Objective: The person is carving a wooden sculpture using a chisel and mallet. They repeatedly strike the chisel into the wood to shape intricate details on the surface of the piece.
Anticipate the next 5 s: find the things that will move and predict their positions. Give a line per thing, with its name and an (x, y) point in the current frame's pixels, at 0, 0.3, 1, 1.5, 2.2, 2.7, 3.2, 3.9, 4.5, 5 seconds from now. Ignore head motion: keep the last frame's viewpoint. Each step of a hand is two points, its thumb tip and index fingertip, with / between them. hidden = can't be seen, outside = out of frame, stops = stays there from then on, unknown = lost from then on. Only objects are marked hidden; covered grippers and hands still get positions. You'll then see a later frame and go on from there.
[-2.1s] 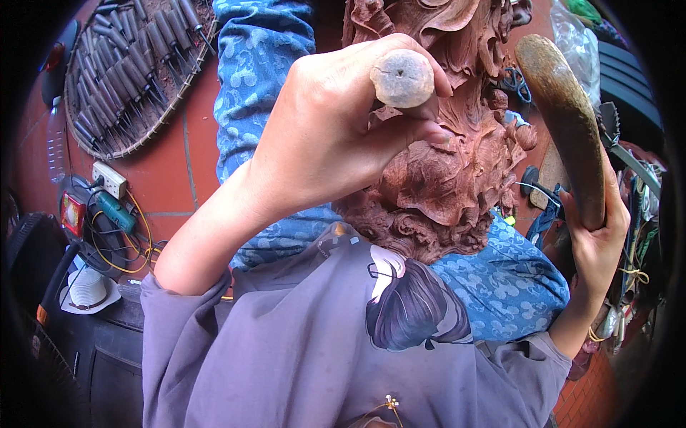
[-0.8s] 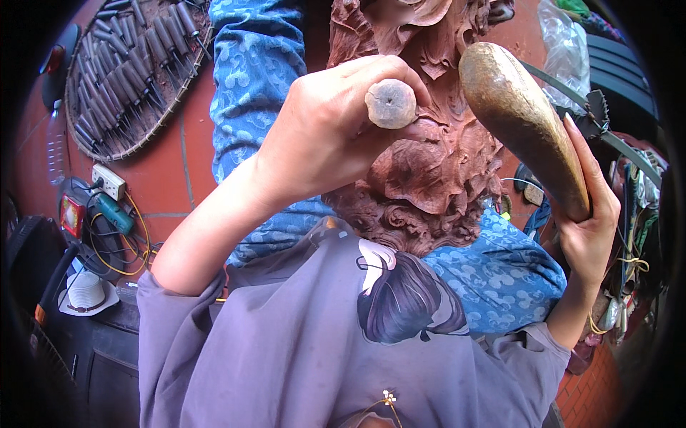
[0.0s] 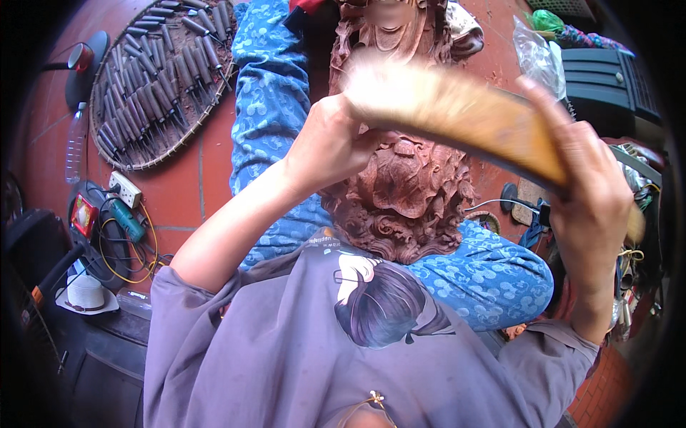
curved wooden mallet: (488, 128) (493, 143) (589, 210) (583, 217) (590, 223) (592, 206) (590, 197) (587, 197) (527, 172) (552, 168)
wide-bladed wooden-handled chisel: (364, 120) (360, 117) (463, 172) (447, 155) (451, 160) (452, 148) (445, 137) (443, 139) (497, 116) (385, 30)
left hand: (391, 134)/(398, 115) (386, 127)/(383, 106) (544, 202)/(512, 201) (527, 165)/(505, 170) (529, 166)/(513, 178) (550, 135)/(512, 122) (528, 111)/(499, 132) (520, 109)/(497, 131) (511, 126)/(498, 112) (416, 4)/(412, 9)
right hand: (560, 156)/(528, 81) (559, 182)/(541, 110) (533, 193)/(542, 188) (530, 207)/(538, 190) (528, 198)/(539, 177) (528, 197)/(541, 172) (527, 197)/(543, 167) (525, 198)/(543, 162) (501, 183)/(513, 169) (514, 189)/(528, 178)

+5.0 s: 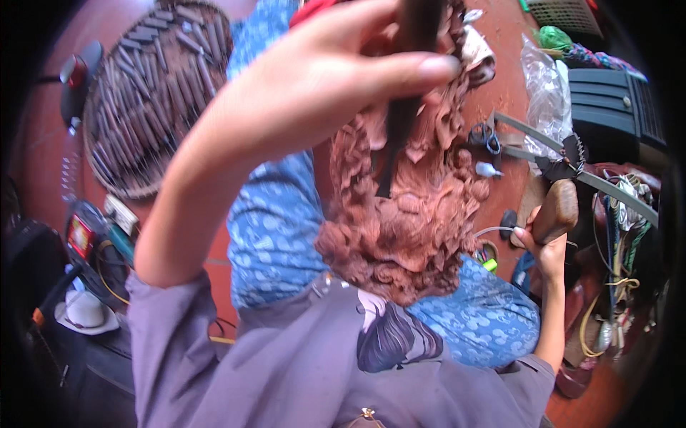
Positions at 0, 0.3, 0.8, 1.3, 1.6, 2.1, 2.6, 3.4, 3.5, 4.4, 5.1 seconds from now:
curved wooden mallet: (555, 214) (564, 217) (568, 212) (570, 211) (570, 210) (569, 211) (569, 211) (556, 134) (566, 131) (564, 146) (561, 157)
wide-bladed wooden-handled chisel: (407, 102) (447, 103) (490, 107) (515, 111) (505, 95) (507, 106) (503, 105) (496, 109) (489, 104) (489, 91) (501, 120)
left hand: (452, 76)/(442, 69) (525, 206)/(525, 184) (527, 182)/(525, 178) (505, 145)/(505, 138) (504, 137)/(501, 130) (499, 140)/(496, 135) (497, 140)/(493, 137) (491, 135)/(491, 136) (488, 132)/(486, 132) (497, 120)/(489, 123) (500, 145)/(489, 151)
right hand: (516, 233)/(530, 223) (523, 228)/(536, 217) (521, 232)/(534, 220) (520, 232)/(533, 219) (519, 231)/(533, 219) (518, 232)/(532, 220) (519, 233)/(531, 219) (554, 188)/(569, 146) (552, 190)/(563, 144) (544, 204)/(559, 162) (538, 211)/(549, 177)

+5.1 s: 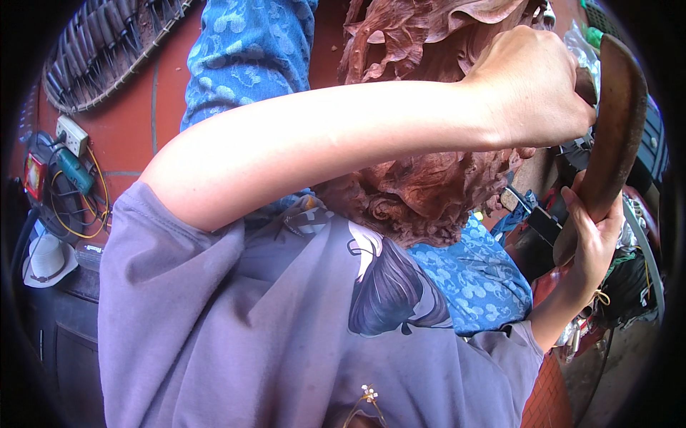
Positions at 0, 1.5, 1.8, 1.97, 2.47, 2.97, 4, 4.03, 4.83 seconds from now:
curved wooden mallet: (611, 155) (611, 155) (613, 154) (620, 156) (624, 155) (613, 125) (629, 161) (630, 154) (619, 155)
wide-bladed wooden-handled chisel: (583, 85) (585, 87) (584, 81) (580, 79) (572, 69) (557, 43) (503, 158) (501, 155) (476, 121)
left hand: (576, 110)/(555, 108) (572, 103)/(557, 102) (571, 99)/(554, 97) (570, 98)/(553, 96) (577, 90)/(561, 94) (567, 67)/(547, 78) (606, 227)/(583, 204) (611, 213)/(580, 198) (588, 140)/(554, 152)
right hand: (570, 195)/(591, 167) (569, 199)/(591, 169) (569, 199)/(590, 172) (573, 199)/(594, 176) (589, 188)/(617, 149) (610, 173)/(632, 135) (596, 206)/(612, 174) (594, 204)/(611, 172) (574, 198)/(595, 168)

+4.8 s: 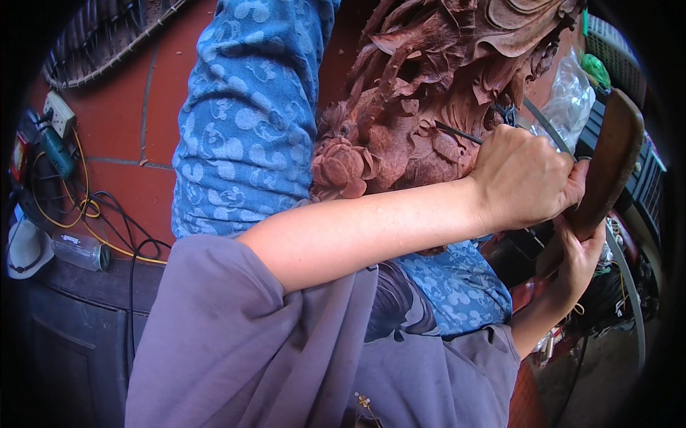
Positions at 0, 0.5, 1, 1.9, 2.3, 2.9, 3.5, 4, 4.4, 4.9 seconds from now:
curved wooden mallet: (603, 182) (611, 209) (619, 198) (604, 201) (579, 194) (579, 188) (575, 184) stops
wide-bladed wooden-handled chisel: (478, 141) (475, 135) (466, 124) (618, 173) (546, 94) (541, 99) (531, 96) stops
left hand: (579, 170)/(546, 176) (578, 155)/(543, 168) (575, 109)/(543, 138) (614, 218)/(590, 161) (539, 138)/(582, 104) (519, 139)/(562, 101) (516, 124)/(550, 97) (509, 118)/(535, 91) (519, 130)/(547, 96) (513, 124)/(538, 94)
right hand: (558, 218)/(580, 192) (563, 214)/(581, 204) (573, 210)/(596, 190) (558, 229)/(581, 210) (541, 225)/(567, 197) (537, 224)/(556, 205) (536, 225)/(553, 204) (535, 223)/(552, 204) (533, 224)/(555, 198) (531, 225)/(555, 196)

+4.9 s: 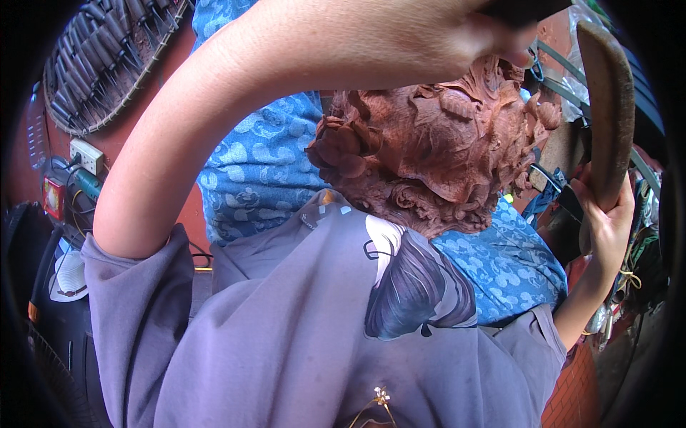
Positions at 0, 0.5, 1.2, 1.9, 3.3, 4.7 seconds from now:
curved wooden mallet: (611, 128) (611, 129) (631, 95) hidden (613, 106) (600, 135)
wide-bladed wooden-handled chisel: (520, 11) (523, 13) (526, 11) hidden outside (89, 67)
left hand: (512, 53)/(523, 7) (519, 53)/(526, 2) (500, 33)/outside (498, 2)/outside (470, 23)/outside (71, 46)/(80, 48)

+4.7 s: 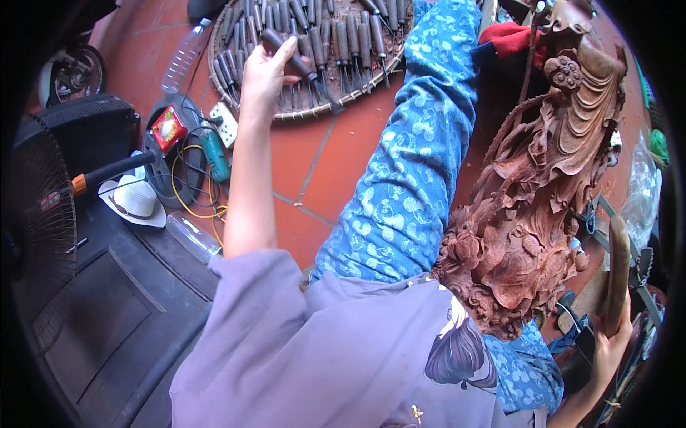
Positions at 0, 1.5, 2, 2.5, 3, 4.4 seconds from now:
curved wooden mallet: (616, 276) (591, 294) (614, 294) (633, 263) (626, 262) (636, 313)
narrow wooden-handled chisel: hidden hidden hidden (565, 265) (554, 250) (552, 244)
left hand: (301, 36)/(299, 44) (317, 56)/(308, 49) (502, 94)/(496, 90) (624, 311)/(604, 304) (616, 291)/(591, 293) (614, 263)/(591, 277)
right hand: (600, 320)/(621, 283) (580, 331)/(598, 289) (586, 328)/(606, 300) (594, 313)/(612, 294) (596, 307)/(607, 297) (608, 321)/(624, 310)

